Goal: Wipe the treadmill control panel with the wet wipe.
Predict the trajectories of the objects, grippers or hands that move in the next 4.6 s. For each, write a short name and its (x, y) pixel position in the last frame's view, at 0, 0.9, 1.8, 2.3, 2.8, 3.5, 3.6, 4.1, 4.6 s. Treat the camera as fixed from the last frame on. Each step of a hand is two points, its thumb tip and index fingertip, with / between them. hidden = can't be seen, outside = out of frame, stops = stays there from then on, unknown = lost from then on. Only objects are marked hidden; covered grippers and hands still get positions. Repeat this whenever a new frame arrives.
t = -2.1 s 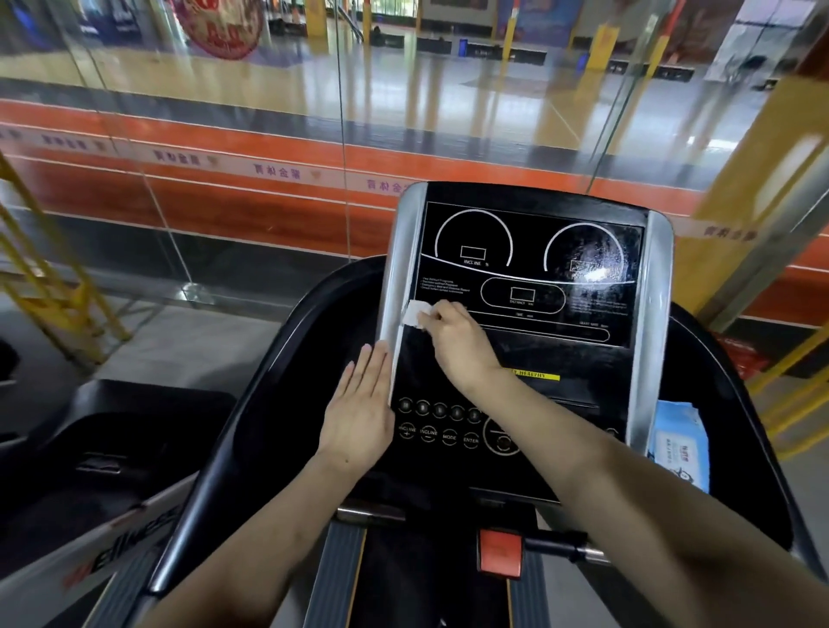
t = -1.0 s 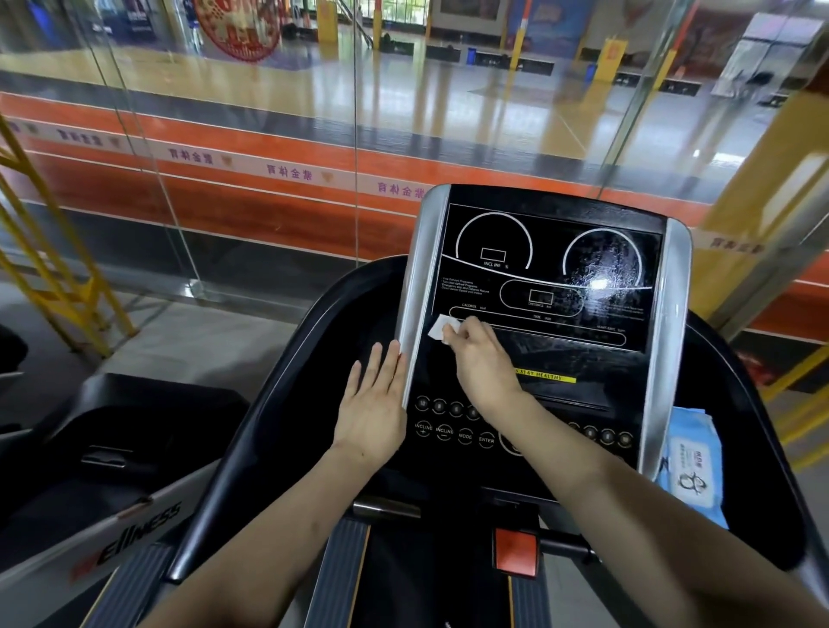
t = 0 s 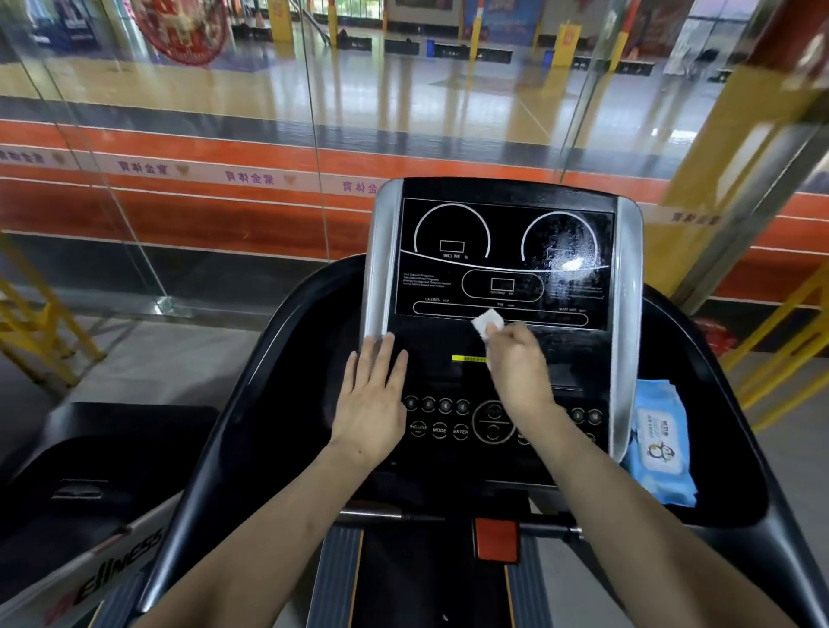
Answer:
white wet wipe: (487, 322) (502, 330) (531, 365) (534, 377) (588, 390) (598, 344) (580, 326) (501, 336) (387, 358)
left hand: (395, 398)/(399, 348) (435, 403)/(443, 355) (446, 413)/(454, 365) (453, 414)/(462, 369) (475, 412)/(483, 365) (475, 417)/(486, 371) (473, 416)/(484, 369) (411, 416)/(412, 366) (374, 418)/(371, 365)
right hand: (481, 338)/(489, 346) (502, 347)/(510, 351) (555, 386)/(541, 381) (549, 392)/(546, 391) (611, 420)/(600, 417) (605, 348)/(597, 355) (586, 333)/(580, 346) (498, 345)/(505, 346) (403, 376)/(397, 372)

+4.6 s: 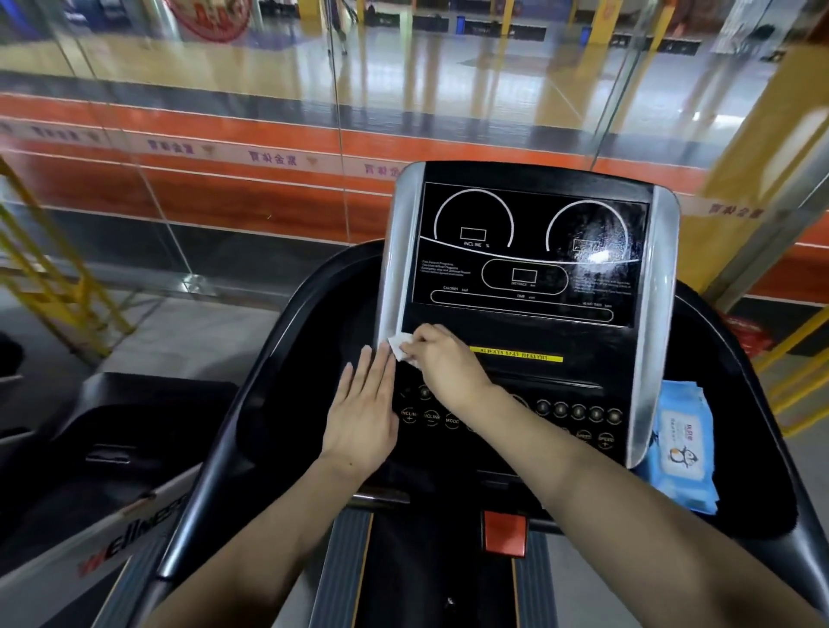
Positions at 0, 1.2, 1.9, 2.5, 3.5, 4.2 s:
white wet wipe: (400, 346) (398, 340) (394, 419) (388, 419) (419, 386) (492, 389)
left hand: (384, 405)/(383, 353) (360, 407)/(363, 357) (357, 425)/(366, 370) (354, 445)/(366, 387) (373, 439)/(384, 385) (393, 445)/(407, 392)
right hand: (415, 364)/(410, 360) (409, 358)/(407, 353) (415, 444)/(406, 433) (409, 425)/(399, 415) (425, 411)/(429, 386) (470, 424)/(494, 389)

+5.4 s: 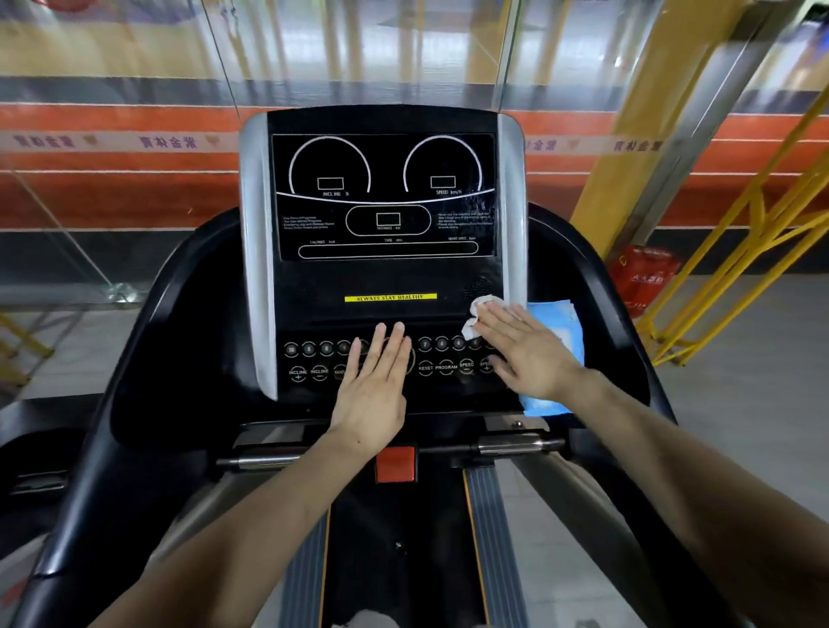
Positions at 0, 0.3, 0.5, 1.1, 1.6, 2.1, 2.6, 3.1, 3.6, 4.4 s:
white wet wipe: (481, 315) (487, 324) (481, 368) (466, 352) (451, 334) (322, 347) (279, 349) (337, 389) (361, 383) (421, 338)
left hand: (394, 387)/(400, 333) (410, 384)/(414, 330) (407, 397)/(412, 345) (387, 414)/(383, 367) (319, 412)/(310, 369) (271, 415)/(263, 366) (252, 416)/(251, 363) (252, 415)/(253, 364) (280, 419)/(282, 367) (299, 403)/(294, 355)
right hand: (494, 357)/(478, 320) (491, 371)/(490, 329) (478, 415)/(485, 373) (444, 389)/(466, 354) (415, 370)/(445, 337) (310, 388)/(326, 345) (282, 393)/(288, 351) (336, 430)/(344, 390) (358, 423)/(368, 382) (402, 376)/(424, 339)

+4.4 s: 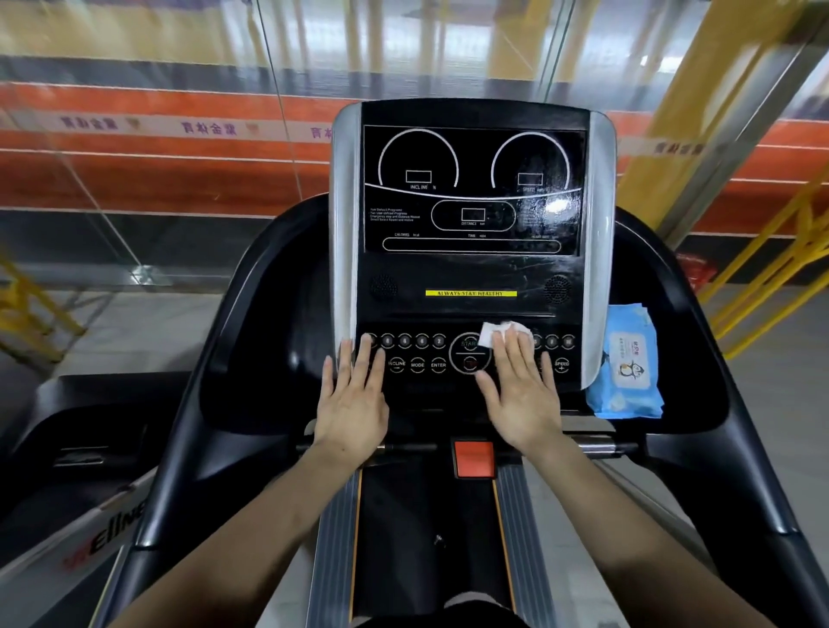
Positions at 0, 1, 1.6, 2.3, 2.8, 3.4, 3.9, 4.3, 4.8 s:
white wet wipe: (501, 334) (562, 368) (568, 309) (562, 263) (510, 306) (466, 308) (462, 307) (381, 294) (350, 332)
left hand: (378, 392)/(374, 345) (468, 392)/(470, 345) (462, 381)/(467, 341) (461, 366)/(466, 326) (431, 373)/(434, 334) (389, 377)/(389, 336) (370, 378)/(367, 337) (349, 375)/(339, 329) (336, 379)/(332, 329)
right hand: (483, 371)/(502, 335) (550, 402)/(561, 368) (575, 324)/(572, 308) (554, 286)/(558, 263) (519, 308)/(511, 315) (492, 319)/(470, 316) (491, 320)/(456, 306) (404, 296)/(381, 295) (360, 339)/(356, 343)

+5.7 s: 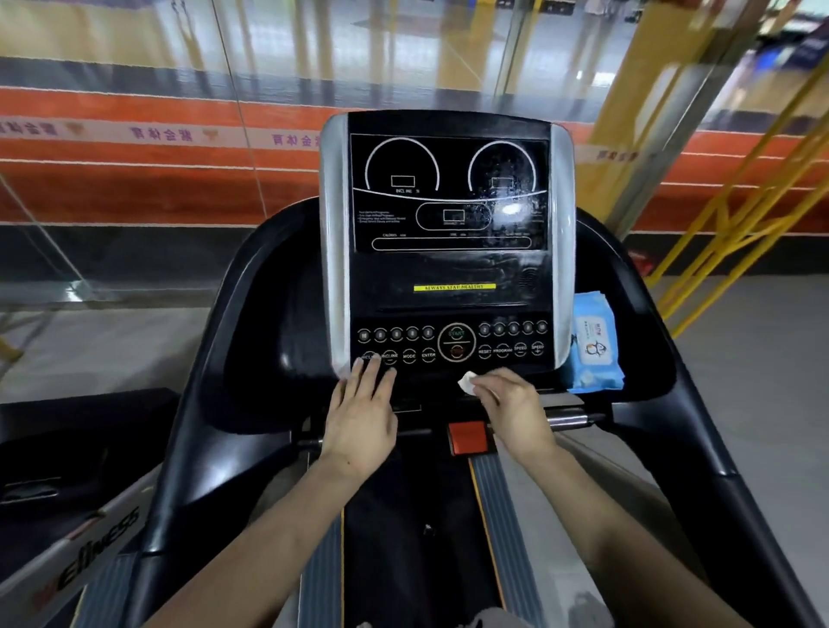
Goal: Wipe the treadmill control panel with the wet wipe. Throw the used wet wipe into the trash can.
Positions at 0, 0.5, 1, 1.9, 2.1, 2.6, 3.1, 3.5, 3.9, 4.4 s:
white wet wipe: (468, 382) (613, 455) outside outside outside outside outside outside outside outside
left hand: (384, 407)/(388, 366) (523, 477)/(527, 429) outside outside outside outside outside outside outside outside
right hand: (479, 389)/(472, 383) (627, 475)/(622, 459) outside outside outside outside outside outside outside outside

